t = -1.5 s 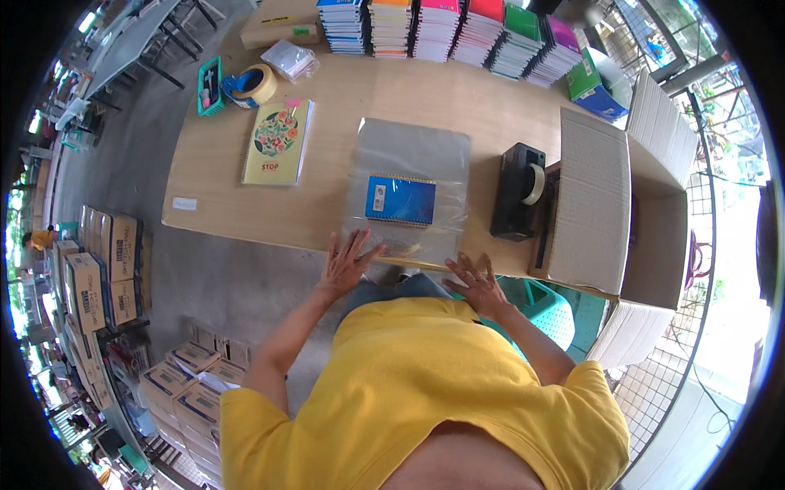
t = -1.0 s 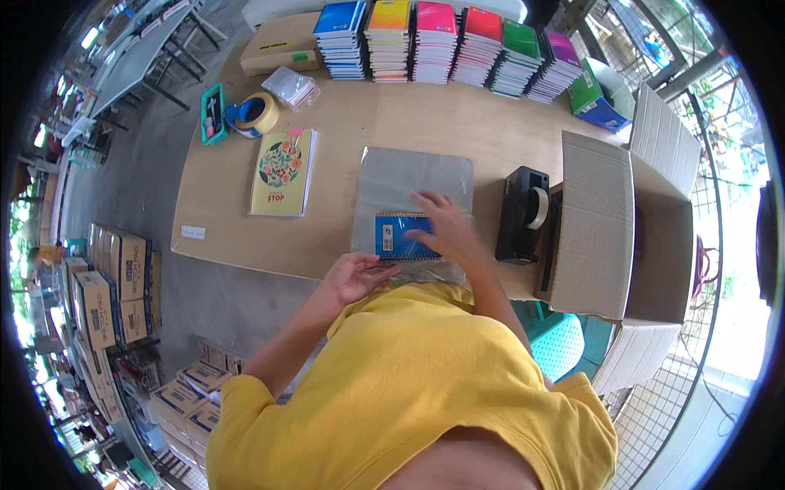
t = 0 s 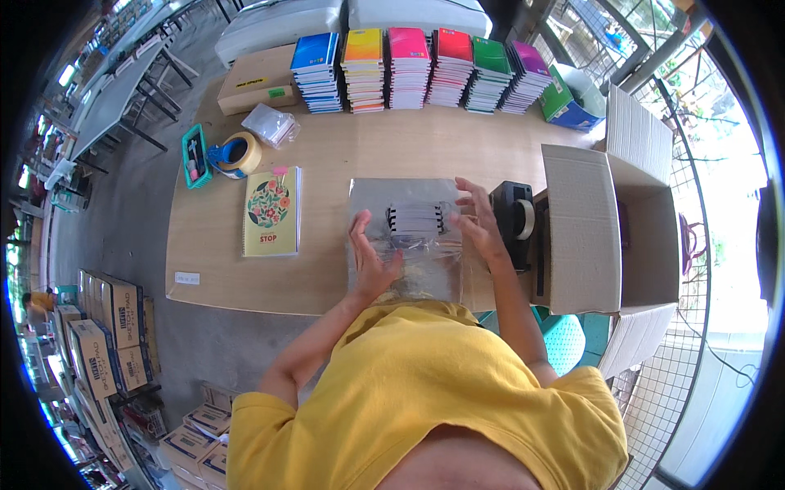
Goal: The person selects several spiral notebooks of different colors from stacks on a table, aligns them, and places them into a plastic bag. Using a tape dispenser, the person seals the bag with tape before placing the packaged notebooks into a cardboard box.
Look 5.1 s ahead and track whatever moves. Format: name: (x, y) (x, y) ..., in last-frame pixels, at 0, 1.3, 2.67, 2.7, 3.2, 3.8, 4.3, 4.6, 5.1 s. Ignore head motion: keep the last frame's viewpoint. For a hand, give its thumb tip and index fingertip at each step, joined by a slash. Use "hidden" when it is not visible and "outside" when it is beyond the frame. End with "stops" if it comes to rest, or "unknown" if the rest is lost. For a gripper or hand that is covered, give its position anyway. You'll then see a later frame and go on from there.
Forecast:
bundle of spiral notebooks in a clear plastic bag: (416, 222) (426, 222) (428, 219) (428, 219) (429, 219) (430, 220) (429, 220) (432, 215) (427, 211)
left hand: (404, 253)/(374, 213) (382, 248)/(427, 234) (387, 238)/(432, 229) (388, 238)/(433, 229) (389, 243)/(434, 234) (439, 188)/(438, 168) (440, 230)/(435, 203) (434, 231)/(424, 207) (435, 219)/(421, 187)
right hand: (439, 225)/(450, 194) (445, 220)/(442, 215) (450, 216)/(454, 212) (449, 216)/(452, 212) (439, 222)/(434, 210) (428, 212)/(456, 156) (427, 215)/(454, 159) (427, 213)/(450, 160) (431, 211)/(445, 160)

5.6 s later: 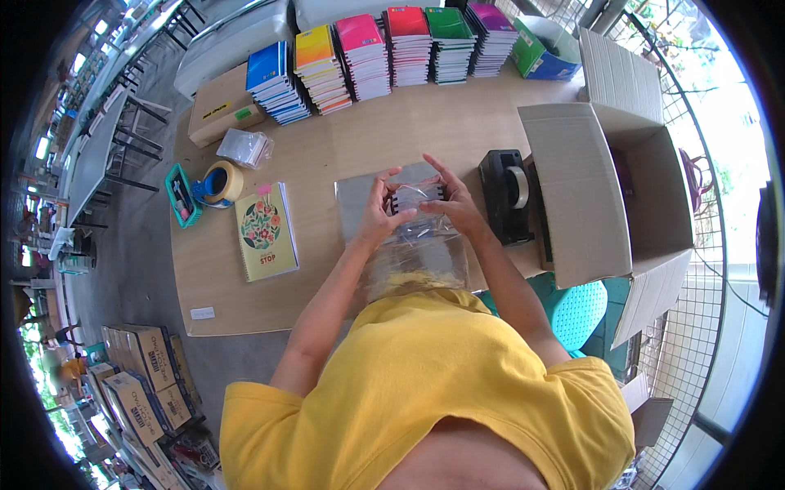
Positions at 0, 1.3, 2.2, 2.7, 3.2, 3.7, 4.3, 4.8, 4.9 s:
bundle of spiral notebooks in a clear plastic bag: (417, 201) (423, 209) (426, 204) (406, 190) (409, 196) (399, 194) (406, 197) stops
left hand: (418, 212)/(403, 172) (414, 215)/(413, 211) (423, 207)/(422, 153) (404, 222)/(377, 174) (383, 193)/(371, 154) (411, 218)/(390, 178) (403, 216)/(387, 197) (405, 217)/(399, 196) (403, 224)/(408, 202)
right hand: (425, 206)/(426, 162) (486, 257)/(485, 256) (439, 221)/(469, 202) (411, 214)/(429, 170) (456, 183)/(460, 154) (435, 198)/(411, 168) (442, 169)/(451, 169) (434, 203)/(431, 190) (443, 200)/(436, 185)

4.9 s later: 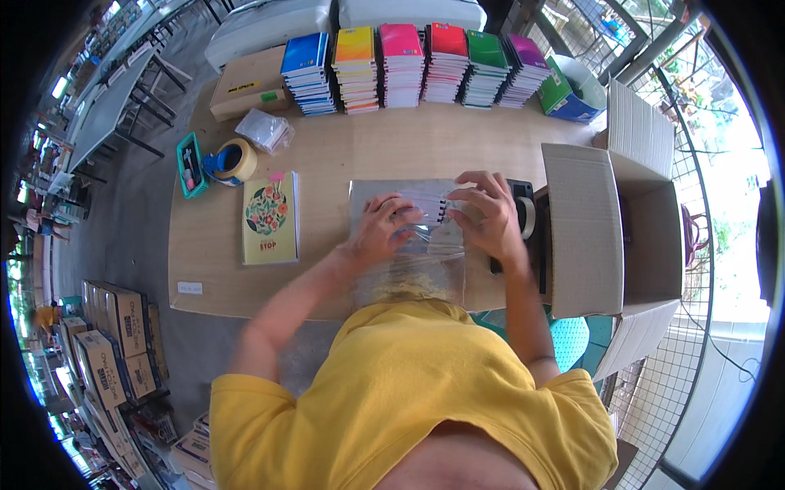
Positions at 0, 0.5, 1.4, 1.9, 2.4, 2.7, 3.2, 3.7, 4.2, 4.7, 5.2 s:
left hand: (409, 235)/(418, 215) (382, 252)/(424, 220) (413, 238)/(412, 225) (420, 219)/(413, 207) (420, 212)/(406, 184) (415, 209)/(417, 197) (416, 211)/(417, 206) (413, 213)/(414, 212) (417, 223)/(420, 222) (416, 242)/(431, 209) (413, 223)/(418, 177)
right hand: (455, 219)/(451, 203) (451, 207)/(447, 203) (422, 212)/(424, 172) (422, 205)/(430, 160) (430, 202)/(429, 193) (434, 219)/(426, 215) (531, 256)/(535, 258) (510, 280)/(505, 281) (432, 221)/(433, 233) (435, 230)/(439, 227) (428, 220)/(453, 211)

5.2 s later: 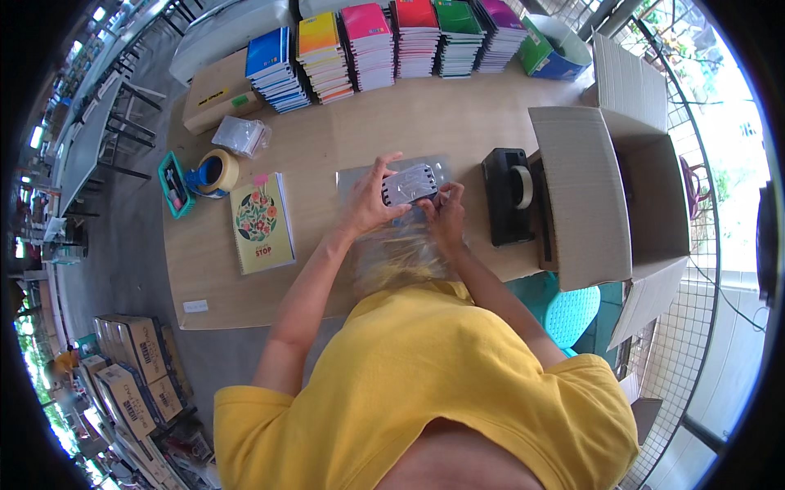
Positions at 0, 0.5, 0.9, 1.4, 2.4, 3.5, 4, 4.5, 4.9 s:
bundle of spiral notebooks in a clear plastic bag: (410, 187) (458, 200) (670, 189) (620, 225) hidden hidden hidden hidden hidden
blue spiral notebook: (267, 51) (267, 51) (267, 51) (267, 51) (267, 51) (243, 54) (296, 126) (296, 129) (296, 122)
left hand: (403, 208)/(400, 160) (396, 231)/(362, 195) (369, 208)/(345, 176) (310, 209)/(290, 179) (372, 255)/(360, 224) (229, 72)/(209, 80) (274, 121)/(287, 117) (278, 124)/(290, 122) (274, 119)/(287, 116)
right hand: (419, 201)/(442, 188) (476, 206)/(440, 206) (678, 204)/(704, 184) (628, 222)/(629, 222) (614, 206)/(624, 201) (244, 45)/(256, 27) (366, 6)/(371, 4) (306, 40)/(295, 43) (310, 24)/(298, 20)

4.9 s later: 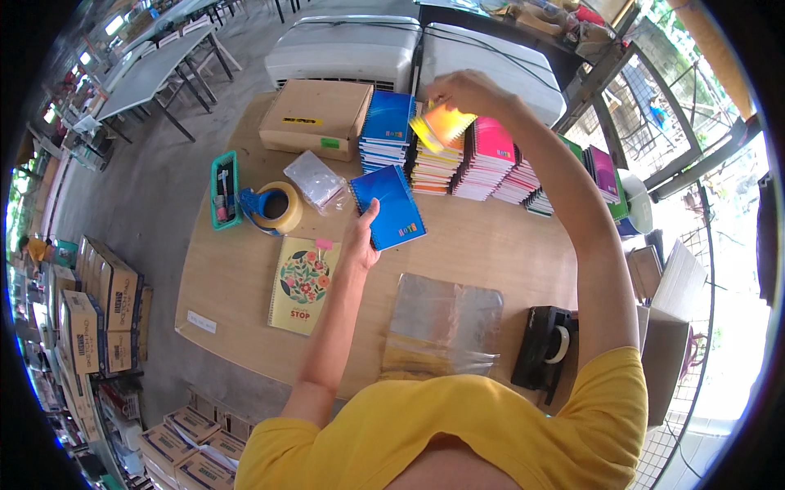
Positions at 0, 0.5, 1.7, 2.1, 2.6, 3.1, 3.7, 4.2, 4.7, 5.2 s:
blue spiral notebook: (389, 207) (432, 191) (482, 232) (477, 222) (506, 271) (482, 251) (480, 267) (479, 259) (478, 252) (477, 245)
yellow spiral notebook: (443, 124) (413, 219) (457, 282) (457, 274) (458, 314) (452, 301) (456, 292) (455, 283) (450, 315) hidden
pink spiral notebook: (494, 138) (494, 133) (450, 237) (451, 233) (498, 275) (476, 259) (476, 239) (471, 227) (471, 234) (472, 241)
red spiral notebook: (537, 143) (537, 143) (536, 142) (526, 173) (472, 270) (457, 257) (456, 247) (447, 239) (441, 241) (436, 222)
green spiral notebook: (573, 149) (573, 149) (573, 149) (573, 149) (573, 149) (570, 160) (565, 150) (589, 145) (458, 272) (447, 265)
left hand: (372, 197)/(380, 193) (397, 202)/(409, 195) (451, 226)/(460, 228) (450, 218)/(456, 218) (467, 252)/(475, 259) (445, 241)/(455, 244) (449, 231)/(460, 232) (440, 220)/(450, 218) (433, 242)/(465, 256) (439, 254)/(449, 253)
right hand: (445, 110)/(436, 99) (491, 139)/(504, 132) (539, 164)/(534, 144) (551, 204)/(547, 192) (550, 191)/(552, 180) (569, 165)/(583, 166) (554, 156)/(561, 152) (598, 148)/(603, 141) (493, 274)/(470, 272) (501, 179)/(495, 161)

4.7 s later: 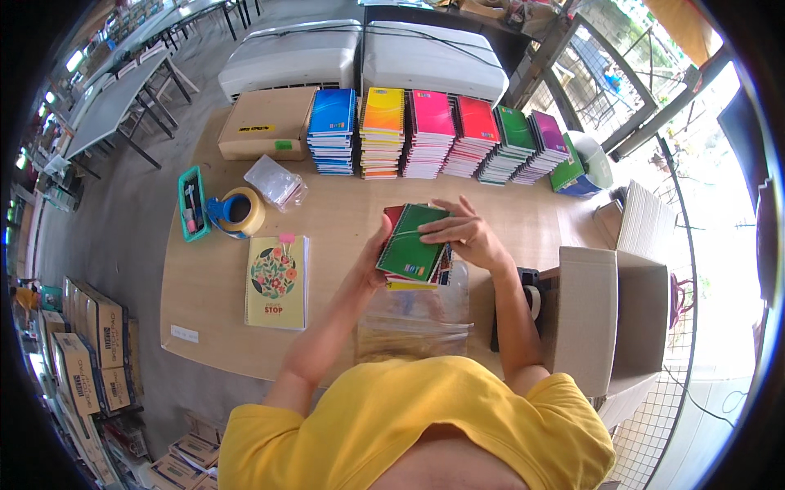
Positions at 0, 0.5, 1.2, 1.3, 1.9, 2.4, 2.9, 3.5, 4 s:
blue spiral notebook: (433, 224) (432, 218) (429, 202) (437, 205) hidden hidden (454, 329) (417, 328) (417, 336)
yellow spiral notebook: (412, 285) hidden hidden hidden hidden hidden (459, 282) (419, 321) (418, 330)
pink spiral notebook: (424, 208) (426, 215) hidden hidden hidden hidden hidden (422, 317) (417, 325)
red spiral notebook: (392, 216) (387, 201) hidden hidden hidden hidden hidden (424, 313) (418, 320)
green spiral notebook: (413, 243) (405, 237) (421, 253) (429, 253) (407, 269) (370, 340) (395, 335) (420, 330) (420, 330)
pink spiral notebook: (432, 113) (429, 113) (403, 221) (413, 221) (392, 230) (335, 282) (381, 300) (425, 316) (419, 318)
purple spiral notebook: (549, 132) (549, 132) (549, 132) (554, 133) (457, 176) (377, 292) (403, 302) (428, 311) (419, 312)
left hand: (386, 218)/(420, 229) (395, 231)/(406, 230) (396, 218)/(403, 212) (407, 219)/(412, 214) (385, 221)/(390, 213) (375, 295)/(382, 274) (389, 332)/(408, 292) (429, 339)/(407, 291) (425, 348)/(402, 295)
right hand: (448, 241)/(424, 240) (446, 154)/(438, 138) (517, 144)/(525, 136) (558, 133)/(567, 137) (472, 194)/(476, 175) (388, 337)/(386, 315) (460, 338)/(458, 301) (426, 336)/(442, 287) (418, 344)/(433, 291)

